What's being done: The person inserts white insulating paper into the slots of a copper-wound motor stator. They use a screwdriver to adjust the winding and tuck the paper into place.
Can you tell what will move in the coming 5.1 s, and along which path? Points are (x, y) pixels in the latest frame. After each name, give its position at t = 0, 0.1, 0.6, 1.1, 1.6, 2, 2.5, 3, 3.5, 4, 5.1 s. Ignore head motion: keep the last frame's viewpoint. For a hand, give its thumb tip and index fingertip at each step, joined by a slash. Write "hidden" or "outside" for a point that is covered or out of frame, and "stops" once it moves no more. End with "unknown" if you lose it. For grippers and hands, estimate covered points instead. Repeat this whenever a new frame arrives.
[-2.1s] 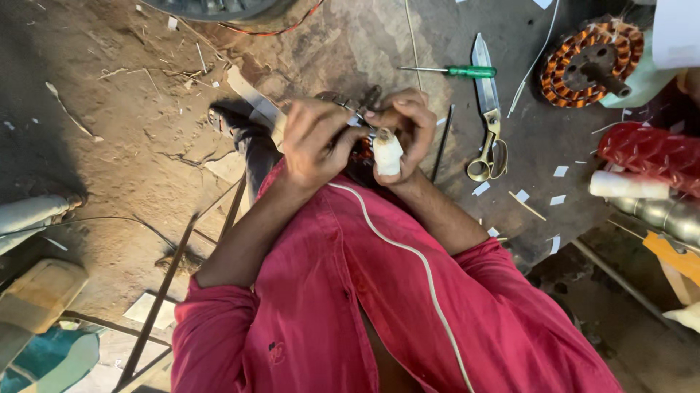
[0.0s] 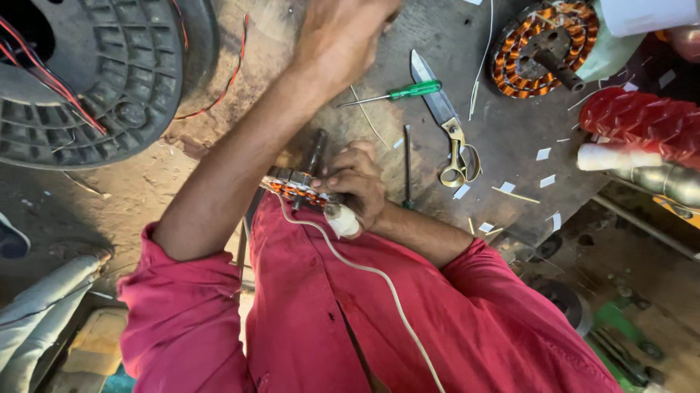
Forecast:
copper-wound stator with white paper inserts: (297, 189) (293, 186) (300, 181) (308, 170) (308, 178) (310, 181) (306, 185) (296, 187) (303, 179) stops
small white insulating paper piece: hidden hidden (258, 166) (274, 154) (293, 156) (292, 160) (290, 165) (288, 170) (301, 165) (302, 169) (294, 172)
left hand: (380, 19)/(391, 7) (363, 20)/outside (267, 180)/(246, 156) (280, 162)/(271, 157) (294, 157)/(285, 159) (289, 151)/(280, 165) (290, 150)/(282, 168) (305, 184)/(280, 122) (317, 178)/(298, 139) (315, 184)/(294, 170) (296, 181)/(289, 175)
right hand: (325, 204)/(333, 183) (324, 201)/(332, 181) (343, 197)/(344, 151) (348, 175)/(355, 126) (344, 189)/(353, 140) (335, 179)/(353, 145) (337, 216)/(347, 156) (336, 204)/(350, 166) (336, 166)/(354, 165) (343, 218)/(355, 161) (334, 193)/(353, 162)

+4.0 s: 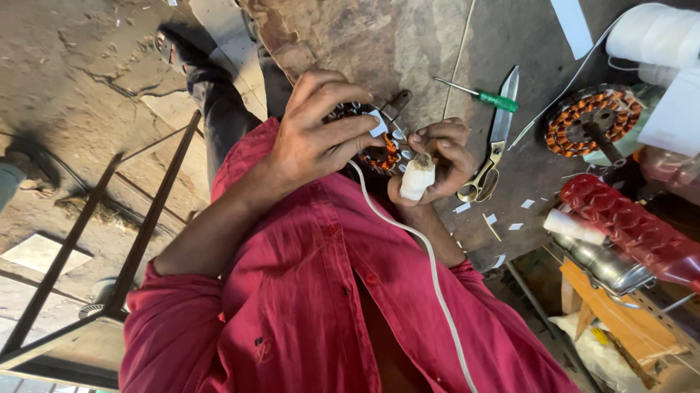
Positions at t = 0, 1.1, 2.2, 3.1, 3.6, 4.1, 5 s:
copper-wound stator with white paper inserts: (371, 138) (375, 138) (365, 135) (364, 138) (364, 138) (156, 167) (95, 355)
left hand: (377, 145)/(373, 121) (359, 132)/(363, 123) (369, 138)/(392, 81) (363, 148)/(391, 98) (362, 150)/(401, 104) (171, 181)/(127, 150) (96, 334)/(78, 367)
right hand: (401, 190)/(440, 142) (402, 162)/(436, 142) (395, 170)/(433, 148) (389, 174)/(422, 170) (400, 140)/(426, 126) (338, 19)/outside (168, 100)/(164, 86)

